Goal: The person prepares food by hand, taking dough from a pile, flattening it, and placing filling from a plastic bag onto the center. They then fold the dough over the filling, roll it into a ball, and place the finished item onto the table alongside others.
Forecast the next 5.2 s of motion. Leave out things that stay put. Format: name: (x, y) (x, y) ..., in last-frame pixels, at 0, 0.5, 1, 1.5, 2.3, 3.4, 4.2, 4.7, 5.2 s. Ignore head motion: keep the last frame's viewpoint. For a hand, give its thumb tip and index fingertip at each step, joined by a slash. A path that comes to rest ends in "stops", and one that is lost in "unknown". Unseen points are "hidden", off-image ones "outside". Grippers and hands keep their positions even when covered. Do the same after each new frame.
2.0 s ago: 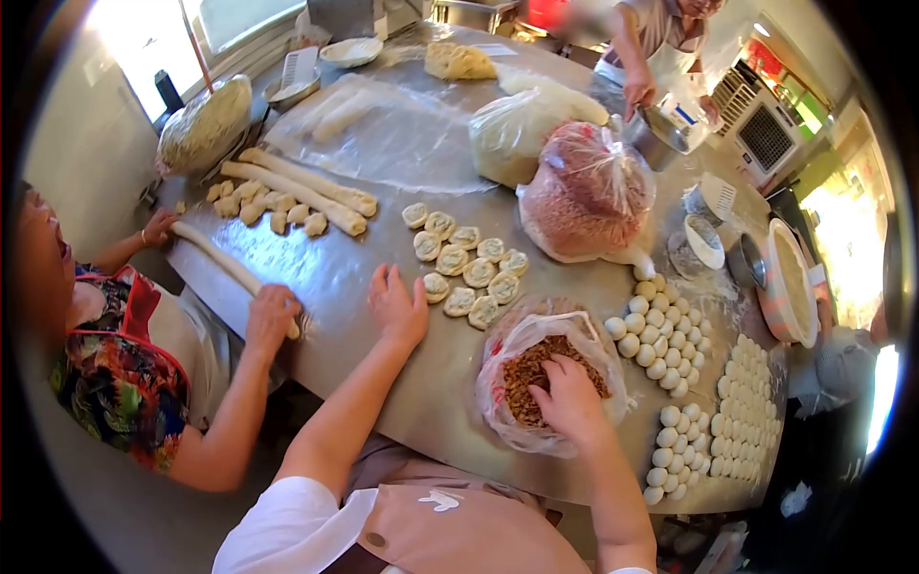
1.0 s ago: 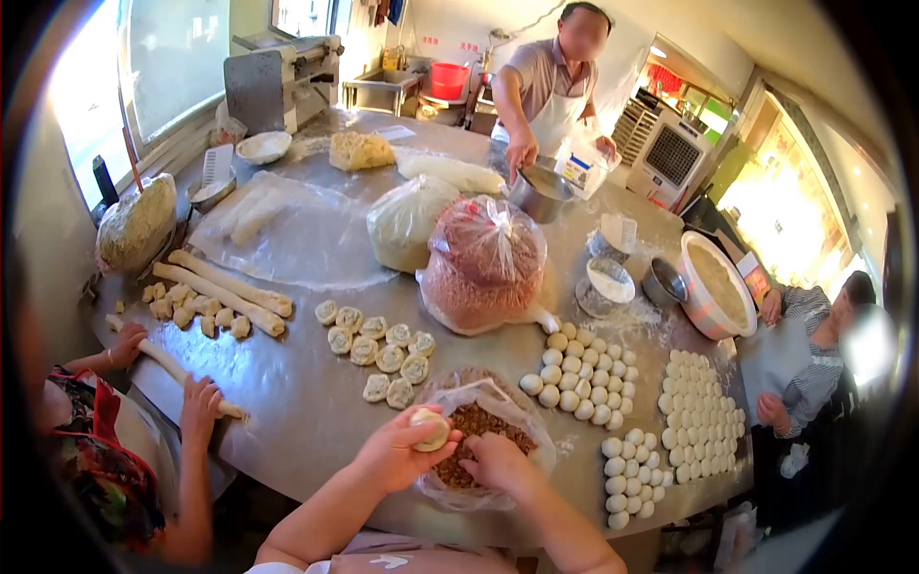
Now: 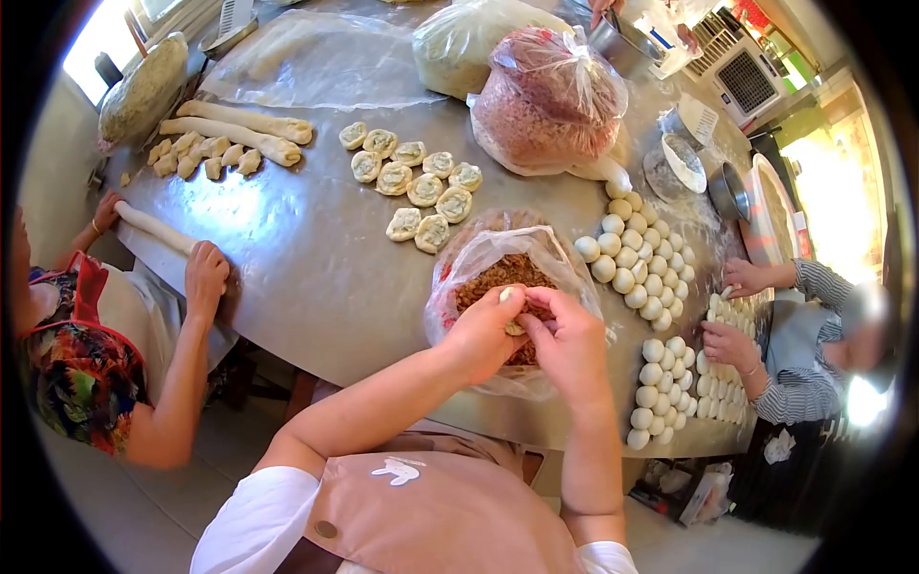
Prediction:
dough piece with pale filling: (513, 313) (514, 302) (506, 300) (520, 294) (522, 310) hidden (560, 312) (544, 294) (520, 325)
left hand: (514, 289)/(533, 289) (527, 293)/(534, 287) (515, 294)/(522, 284) (516, 287)/(522, 277) (525, 314)/(534, 296) (557, 317)/(574, 294) (552, 290)/(569, 284) (494, 254)/(537, 255) (518, 305)/(543, 284)
right hand: (527, 319)/(530, 289) (535, 318)/(544, 284) (525, 315)/(534, 296) (533, 307)/(546, 283) (514, 341)/(526, 295) (565, 302)/(533, 275) (578, 326)/(578, 243) (543, 303)/(530, 291) (552, 314)/(509, 306)

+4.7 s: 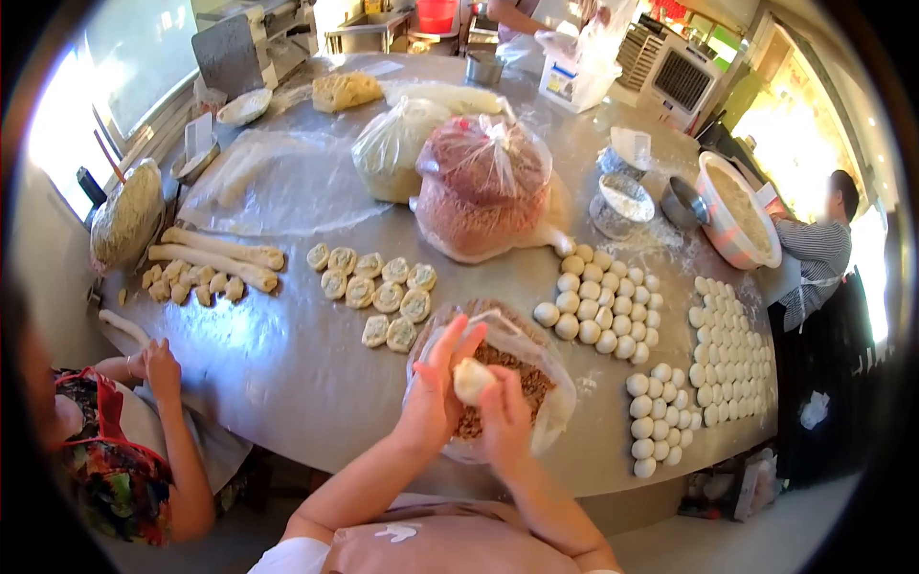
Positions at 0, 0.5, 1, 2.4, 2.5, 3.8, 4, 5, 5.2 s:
dough piece with pale filling: (472, 380) (463, 407) hidden (695, 398) (695, 400) (676, 377) stops
dough piece with pale filling: (375, 331) (375, 331) (375, 331) (375, 331) (375, 331) (355, 349) (419, 389) (472, 378) (470, 380)
left hand: (430, 354)/(473, 345) (457, 392)/(487, 365) (448, 392)/(485, 406) (501, 422)/(510, 412) (501, 426)/(510, 416) (362, 339)/(358, 325) (421, 377)/(433, 361) (480, 373)/(488, 365) (474, 372)/(478, 363)
right hand: (488, 382)/(480, 372) (498, 389)/(466, 389) (460, 411)/(452, 406) (693, 383)/(691, 395) (696, 384)/(690, 395) (468, 420)/(476, 382) (476, 417)/(476, 395) (486, 391)/(484, 371) (501, 392)/(499, 372)

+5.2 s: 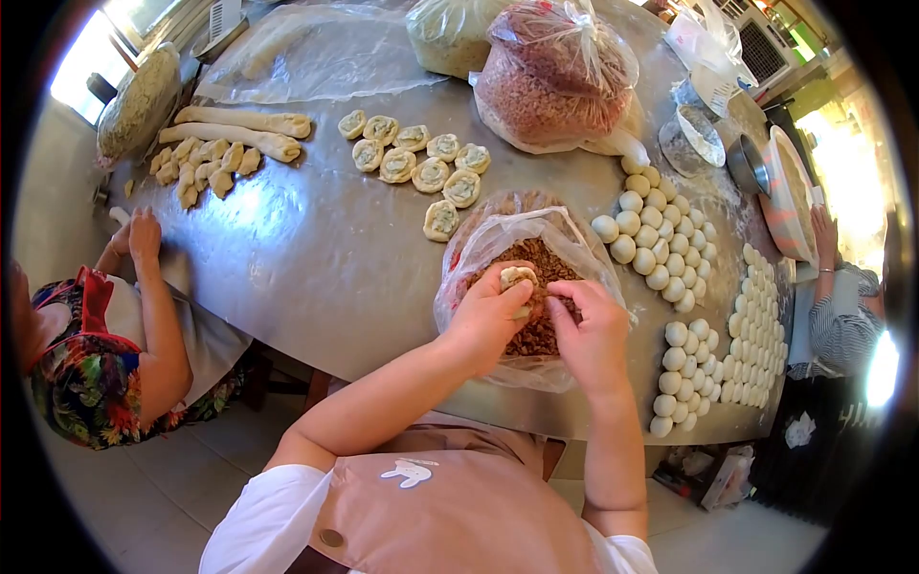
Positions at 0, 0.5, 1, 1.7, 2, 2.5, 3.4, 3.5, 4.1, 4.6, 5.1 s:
dough piece with pale filling: (518, 287) (539, 309) (539, 332) (549, 325) (554, 322) (538, 317) (507, 307) (520, 310) (605, 336) (712, 419) (713, 415)
left hand: (526, 278)/(531, 269) (540, 298)/(557, 290) (544, 313)/(560, 291) (565, 306)/(585, 291) (511, 277)/(533, 232) (555, 279)/(572, 276) (530, 288)/(552, 261) (519, 273)/(549, 272) (538, 288)/(571, 243) (556, 293)/(573, 294) (530, 283)/(562, 275)
right hand: (554, 308)/(557, 284) (507, 343)/(556, 268) (554, 318)/(546, 292) (594, 296)/(556, 258) (565, 299)/(562, 272) (647, 329)/(608, 232) (568, 296)/(510, 301) (553, 300)/(514, 283) (630, 325)/(594, 316) (730, 413)/(716, 423) (743, 394)/(736, 397)

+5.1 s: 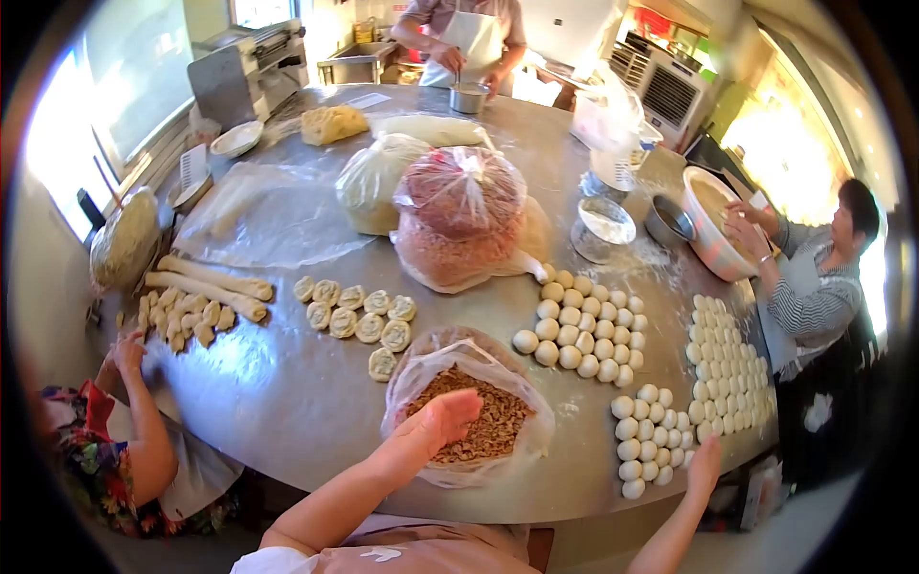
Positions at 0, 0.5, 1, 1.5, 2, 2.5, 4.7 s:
left hand: (430, 405)/(470, 392) (426, 399)/(475, 333) (389, 425)/(490, 364) (383, 374)/(494, 360) (397, 377)/(493, 361) (433, 398)/(506, 395) unknown
right hand: (711, 429)/(710, 433) (490, 376)/(480, 317) (627, 366)/(568, 294) unknown

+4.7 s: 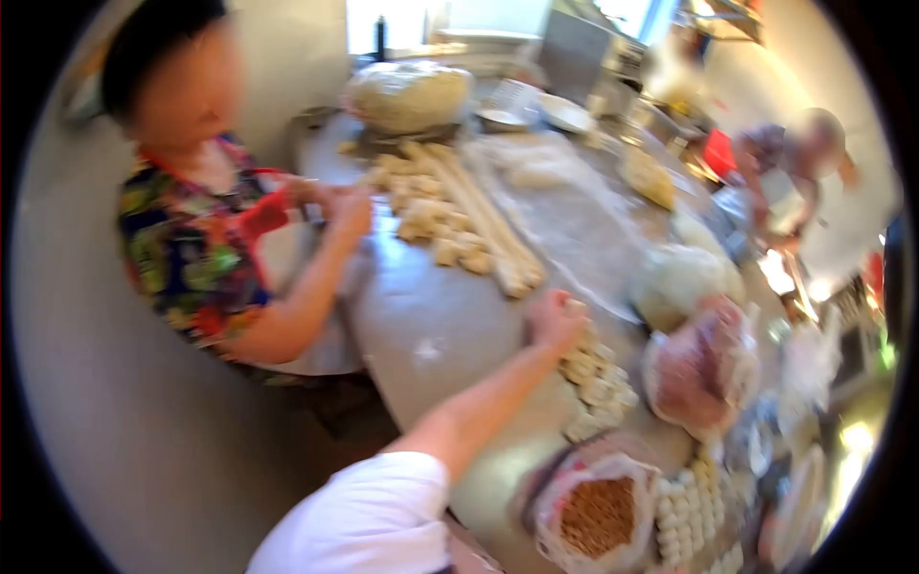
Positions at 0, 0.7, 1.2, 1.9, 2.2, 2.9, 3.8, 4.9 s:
dough piece with pale filling: hidden (609, 489) (599, 521) (609, 498) (610, 505) (611, 507) (617, 525) (639, 527)

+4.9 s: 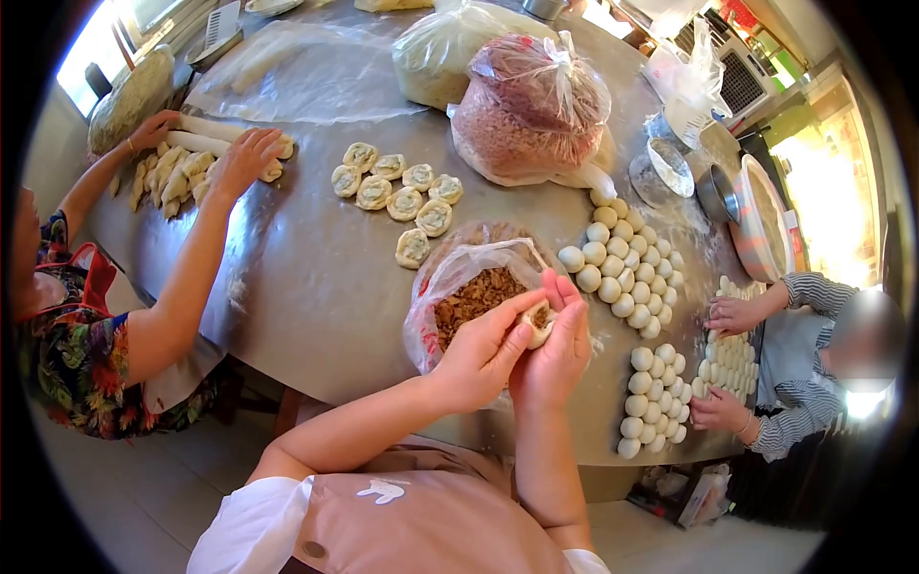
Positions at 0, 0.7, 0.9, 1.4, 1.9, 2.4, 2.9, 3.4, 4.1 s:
dough piece with pale filling: (536, 324) (512, 323) (505, 323) (486, 322) (489, 331) (509, 334) (497, 336) (655, 352) hidden
left hand: (529, 324)/(544, 295) (474, 284)/(520, 266) (516, 320)/(551, 306) (476, 266)/(497, 299) (487, 302)/(511, 284) (495, 304)/(520, 258) (496, 304)/(517, 273) (506, 327)/(531, 285) (484, 334)/(498, 324)
right hand: (584, 307)/(556, 281) (523, 318)/(532, 295) (567, 292)/(588, 260) (516, 329)/(527, 282) (513, 335)/(482, 314) (542, 328)/(497, 314) (539, 331)/(491, 329) (670, 350)/(653, 348) (696, 354)/(693, 369)

